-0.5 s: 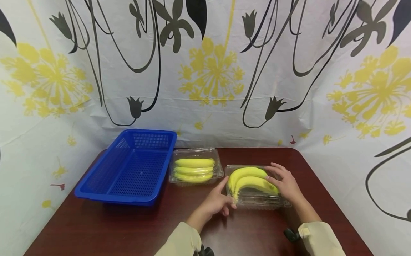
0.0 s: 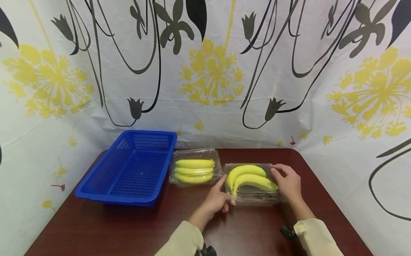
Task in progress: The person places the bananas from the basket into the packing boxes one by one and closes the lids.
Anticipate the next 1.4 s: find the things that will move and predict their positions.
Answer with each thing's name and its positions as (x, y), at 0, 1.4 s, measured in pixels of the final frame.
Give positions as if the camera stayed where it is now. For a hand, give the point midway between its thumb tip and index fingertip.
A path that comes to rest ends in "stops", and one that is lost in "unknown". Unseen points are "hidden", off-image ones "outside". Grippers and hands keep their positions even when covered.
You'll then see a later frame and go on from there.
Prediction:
right hand: (276, 168) (287, 182)

